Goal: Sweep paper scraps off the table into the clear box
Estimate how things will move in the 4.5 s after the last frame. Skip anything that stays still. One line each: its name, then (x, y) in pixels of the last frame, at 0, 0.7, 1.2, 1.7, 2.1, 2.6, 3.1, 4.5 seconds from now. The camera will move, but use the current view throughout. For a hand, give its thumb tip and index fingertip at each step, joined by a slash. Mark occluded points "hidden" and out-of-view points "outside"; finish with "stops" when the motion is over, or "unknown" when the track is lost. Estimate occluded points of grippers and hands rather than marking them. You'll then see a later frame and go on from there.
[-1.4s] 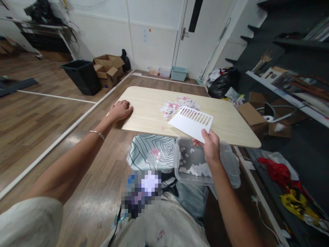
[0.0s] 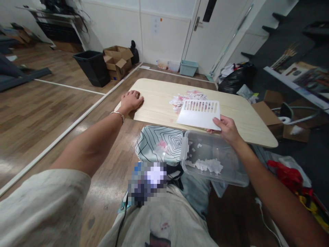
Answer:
white slotted plastic panel: (200, 114) (187, 128) (176, 128) (171, 130) (168, 131) (190, 111) (205, 110) (194, 112)
left hand: (142, 97)/(140, 95) (142, 97)/(140, 95) (142, 97)/(140, 95) (142, 97)/(140, 94) (142, 97)/(140, 95) (140, 93)/(140, 93) (134, 176)/(133, 174) (133, 168)/(128, 177)
right hand: (211, 119)/(209, 120) (200, 134)/(204, 139) (188, 130)/(194, 135) (183, 132)/(186, 136) (178, 134)/(178, 135) (204, 116)/(206, 122) (216, 116)/(212, 119) (206, 115)/(203, 118)

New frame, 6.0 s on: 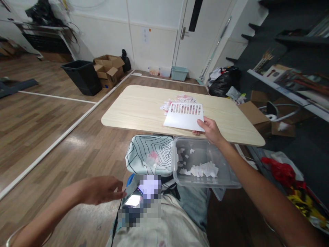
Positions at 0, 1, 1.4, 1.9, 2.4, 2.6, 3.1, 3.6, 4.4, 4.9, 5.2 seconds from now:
left hand: (128, 191)/(117, 194) (139, 199)/(135, 191) (137, 201)/(135, 190) (142, 184)/(135, 190) (127, 177)/(117, 187) (119, 143)/(118, 149) (142, 108)/(140, 105) (141, 109)/(140, 106) (141, 108)/(140, 105) (141, 109)/(140, 106) (132, 111)/(131, 114)

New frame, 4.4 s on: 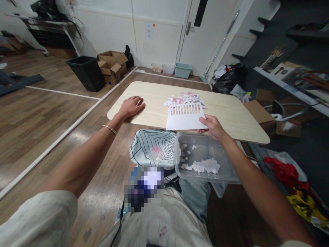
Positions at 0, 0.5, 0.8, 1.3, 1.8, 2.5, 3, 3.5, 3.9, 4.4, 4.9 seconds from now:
white slotted plastic panel: (186, 117) (189, 113) (188, 114) (188, 114) (187, 114) (187, 114) (189, 114) (191, 113) (199, 111) (202, 106) (217, 104)
left hand: (145, 104)/(143, 101) (145, 104)/(144, 102) (136, 105)/(136, 109) (137, 193)/(135, 189) (142, 178)/(138, 188) (145, 165)/(143, 167) (147, 151)/(145, 161) (144, 152)/(142, 165) (111, 130)/(112, 138) (136, 96)/(134, 95) (138, 101)/(138, 99)
right hand: (196, 118)/(196, 121) (200, 115)/(199, 119) (198, 117)/(198, 120) (198, 116)/(198, 120) (198, 116)/(197, 120) (198, 116)/(197, 120) (198, 116)/(198, 120) (202, 114)/(201, 118) (209, 113)/(209, 115) (212, 109)/(212, 111) (225, 108)/(227, 111)

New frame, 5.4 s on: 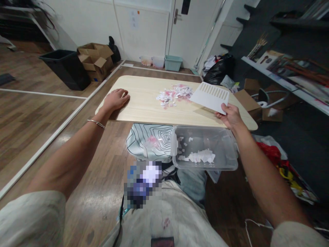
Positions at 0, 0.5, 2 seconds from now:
white slotted plastic panel: (211, 97) (216, 91) (202, 94)
right hand: (217, 102)/(219, 105) (215, 103)/(218, 103) (207, 105)/(207, 106)

